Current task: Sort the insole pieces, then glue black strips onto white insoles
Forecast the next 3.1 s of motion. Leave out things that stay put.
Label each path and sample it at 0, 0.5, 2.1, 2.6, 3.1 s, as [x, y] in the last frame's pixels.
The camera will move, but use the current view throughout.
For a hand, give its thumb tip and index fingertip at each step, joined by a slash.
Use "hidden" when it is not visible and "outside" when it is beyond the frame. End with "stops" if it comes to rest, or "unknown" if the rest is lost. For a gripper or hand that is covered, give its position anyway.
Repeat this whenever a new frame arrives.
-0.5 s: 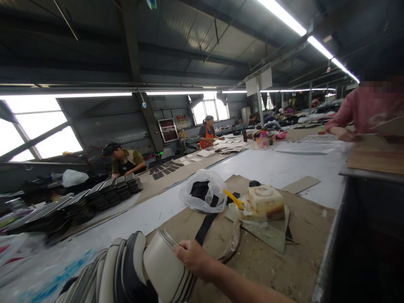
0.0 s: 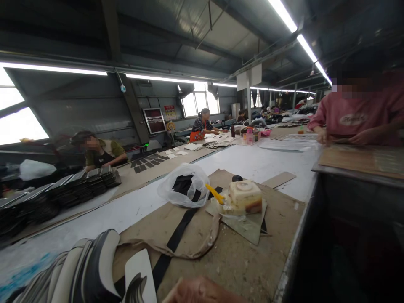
small stack of white insoles: outside outside hidden [195, 284] [195, 284]

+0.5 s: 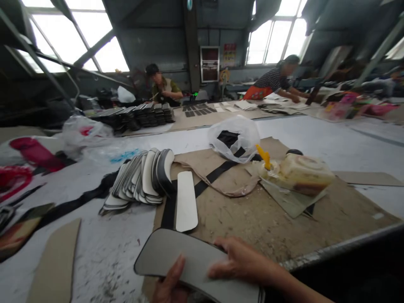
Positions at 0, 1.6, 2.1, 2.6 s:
small stack of white insoles: [197, 266] hidden [229, 209] [229, 209]
clear plastic bag of black strips: [234, 140] [234, 140] [231, 137] [226, 135]
right hand: [212, 278]/[212, 260] [260, 170]/[263, 177] [236, 148]/[240, 145] [234, 130]/[235, 131]

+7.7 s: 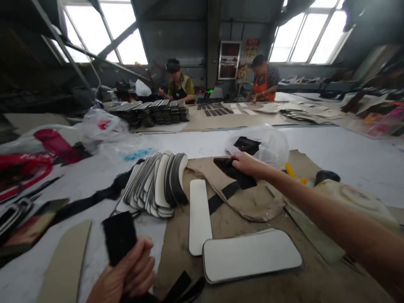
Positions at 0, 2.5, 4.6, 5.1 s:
bunch of black strips: [121, 240] [191, 261] hidden hidden
yellow glue brush: [303, 182] [345, 192] [277, 251] [262, 235]
left hand: [155, 250]/[160, 258] [210, 273]/[203, 301] unknown
right hand: [228, 167]/[226, 168] [346, 190]/[349, 196] [262, 281]/[252, 243] [256, 283]/[247, 240]

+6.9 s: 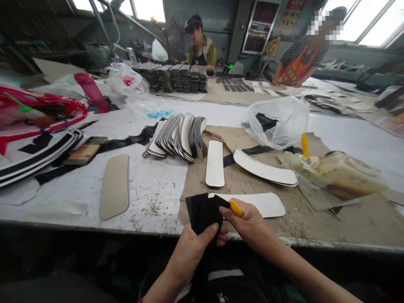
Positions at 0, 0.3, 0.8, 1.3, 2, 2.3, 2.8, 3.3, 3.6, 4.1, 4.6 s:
white insole: [247, 205] [247, 205] [247, 205] [247, 205] [245, 204] [241, 205] [240, 206] [243, 204] [244, 203] [242, 208] [240, 212]
bunch of black strips: [203, 215] [217, 229] [188, 205] [200, 193] [201, 191] [202, 191] [204, 190] [205, 191] [202, 191] [192, 201] [185, 204]
single black strip: [220, 208] [238, 209] [261, 219] [241, 213] [245, 203] [241, 204] [241, 204] [244, 202] [245, 202] [242, 206] [240, 211]
yellow glue brush: [240, 214] [252, 223] [267, 202] [229, 195] [281, 198] [285, 199] [285, 198] [302, 197] [299, 199] [301, 213] [301, 223]
left hand: [222, 222]/[223, 220] [237, 237]/[240, 242] [210, 209]/[205, 211] [212, 202]/[208, 211] [214, 201]/[209, 220] [214, 201]/[209, 222] [215, 201]/[210, 221] [216, 201]/[210, 222] [215, 201]/[207, 222] [210, 208]/[201, 216] [204, 209]/[200, 213]
right hand: [218, 206]/[228, 218] [237, 203]/[241, 217] [246, 208]/[259, 214] [218, 202]/[223, 203] [263, 202]/[267, 205] [268, 199]/[273, 200] [265, 199]/[270, 201] [280, 188]/[286, 197] [274, 193]/[286, 203] [275, 199]/[286, 209] [277, 207]/[287, 218]

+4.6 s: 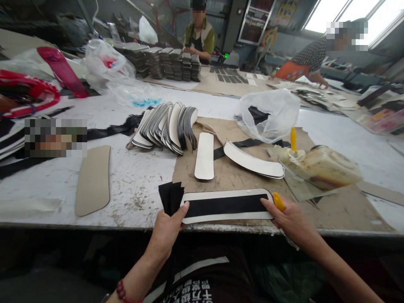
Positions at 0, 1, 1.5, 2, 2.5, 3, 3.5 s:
white insole: [227, 205] [226, 209] [221, 210] [218, 208] [232, 208] [233, 204] [230, 205]
bunch of black strips: [171, 198] [169, 199] [164, 199] [169, 196] [174, 193] [180, 187] [178, 186]
single black strip: [227, 205] [226, 208] [223, 208] [222, 206] [235, 206] [235, 202] [232, 204]
yellow glue brush: [285, 215] [284, 221] [285, 223] [284, 221] [292, 223] [288, 221] [288, 227]
right hand: [263, 200]/[272, 210] [263, 206]/[272, 218] [268, 202]/[271, 215] [265, 202]/[269, 211] [274, 202]/[280, 217] [270, 203]/[277, 216] [271, 208]/[273, 219]

